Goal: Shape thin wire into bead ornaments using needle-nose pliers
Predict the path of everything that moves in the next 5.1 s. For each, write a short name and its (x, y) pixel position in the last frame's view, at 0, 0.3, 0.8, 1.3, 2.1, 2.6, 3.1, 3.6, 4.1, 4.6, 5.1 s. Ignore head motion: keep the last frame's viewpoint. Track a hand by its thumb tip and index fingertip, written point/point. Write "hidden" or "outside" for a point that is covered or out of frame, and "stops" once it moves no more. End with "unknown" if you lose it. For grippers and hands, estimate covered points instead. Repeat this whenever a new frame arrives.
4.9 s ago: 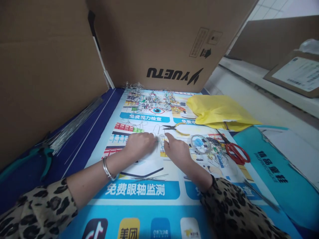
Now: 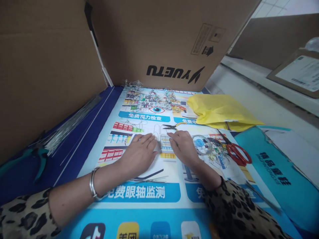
left hand: (157, 152)/(158, 142) (155, 161)/(155, 150) (161, 162)/(158, 146) (162, 162)/(161, 147) (160, 166)/(160, 152) (161, 166)/(161, 152) unknown
right hand: (172, 139)/(167, 133) (170, 148)/(165, 140) (166, 149)/(164, 140) (169, 148)/(166, 139) (170, 154)/(167, 147) (171, 152)/(169, 145) (168, 154)/(167, 143) (166, 153)/(165, 142) (169, 164)/(168, 154) (168, 164)/(169, 153) (167, 164)/(166, 153)

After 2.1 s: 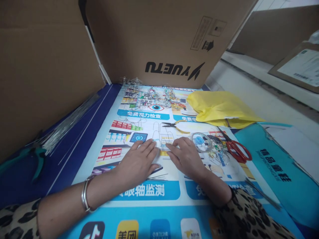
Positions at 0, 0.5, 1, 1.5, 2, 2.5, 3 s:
right hand: (169, 152)/(166, 145) (171, 150)/(169, 143) (168, 152)/(166, 141) (166, 151)/(164, 140) (169, 162)/(168, 153) (168, 162)/(168, 151) (167, 162)/(165, 151)

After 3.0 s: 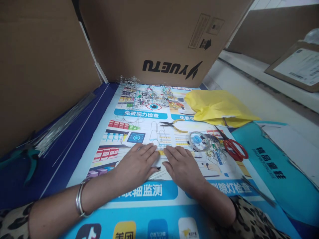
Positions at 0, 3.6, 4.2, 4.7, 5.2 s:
left hand: (159, 168)/(160, 154) (130, 131)/(130, 128) (130, 132)/(131, 128) (129, 131)/(130, 128) (131, 134)/(133, 133)

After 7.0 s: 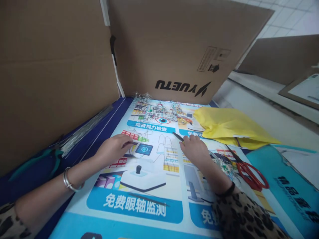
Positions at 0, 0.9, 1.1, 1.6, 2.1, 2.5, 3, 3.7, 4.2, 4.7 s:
yellow-handled needle-nose pliers: (183, 140) (182, 139) (182, 139) (182, 139) (182, 139) (183, 141) (161, 153) (171, 147) (162, 155) (162, 156)
short thin silver wire: (136, 142) (160, 135) (160, 134) (166, 130) (167, 124) (158, 126) (131, 126) (127, 129) (150, 150) (156, 158)
left hand: (132, 144)/(134, 145) (159, 136)/(157, 133) (159, 136)/(157, 133) (163, 136)/(161, 132) (163, 129)/(164, 128) (156, 130)/(158, 127) (131, 127)/(134, 123) (128, 128)/(128, 125) (150, 147)/(150, 145) (159, 152)/(164, 156)
right hand: (182, 142)/(186, 141) (181, 142)/(183, 140) (181, 142)/(183, 139) (181, 142)/(183, 139) (179, 142)/(183, 139) (182, 142)/(186, 141) (158, 157)/(164, 152) (170, 149)/(173, 148) (156, 160)/(159, 159) (157, 161)/(159, 163)

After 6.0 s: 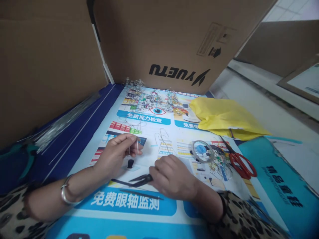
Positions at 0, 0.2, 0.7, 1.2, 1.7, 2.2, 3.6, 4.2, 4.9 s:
yellow-handled needle-nose pliers: (149, 178) (160, 159) (158, 158) (157, 159) (157, 160) (157, 160) (157, 161) (157, 162) (158, 164)
short thin silver wire: (138, 145) (137, 147) (137, 153) (138, 153) (138, 154) (138, 154) (138, 152) stops
left hand: (137, 137)/(137, 142) (136, 138)/(137, 143) (138, 142)/(138, 148) (140, 144)/(140, 149) (140, 145)/(140, 150) (141, 145)/(140, 151) (140, 143)/(139, 149) (141, 143)/(139, 152) (142, 145)/(141, 152)
right hand: (151, 180)/(151, 170) (158, 163)/(159, 157) (160, 160)/(159, 155) (163, 157)/(159, 154) (163, 157)/(158, 154) (162, 158)/(158, 155) (158, 162)/(159, 160) (156, 166)/(160, 165) (156, 168)/(158, 167)

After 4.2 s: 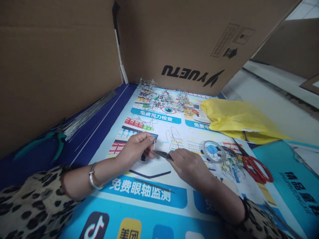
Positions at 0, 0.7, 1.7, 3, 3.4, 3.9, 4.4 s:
right hand: (168, 161)/(171, 160) (169, 162)/(170, 162) (168, 163)/(169, 164) (168, 161)/(170, 161) (167, 162)/(169, 161) (170, 157)/(171, 157) (170, 155)/(171, 154)

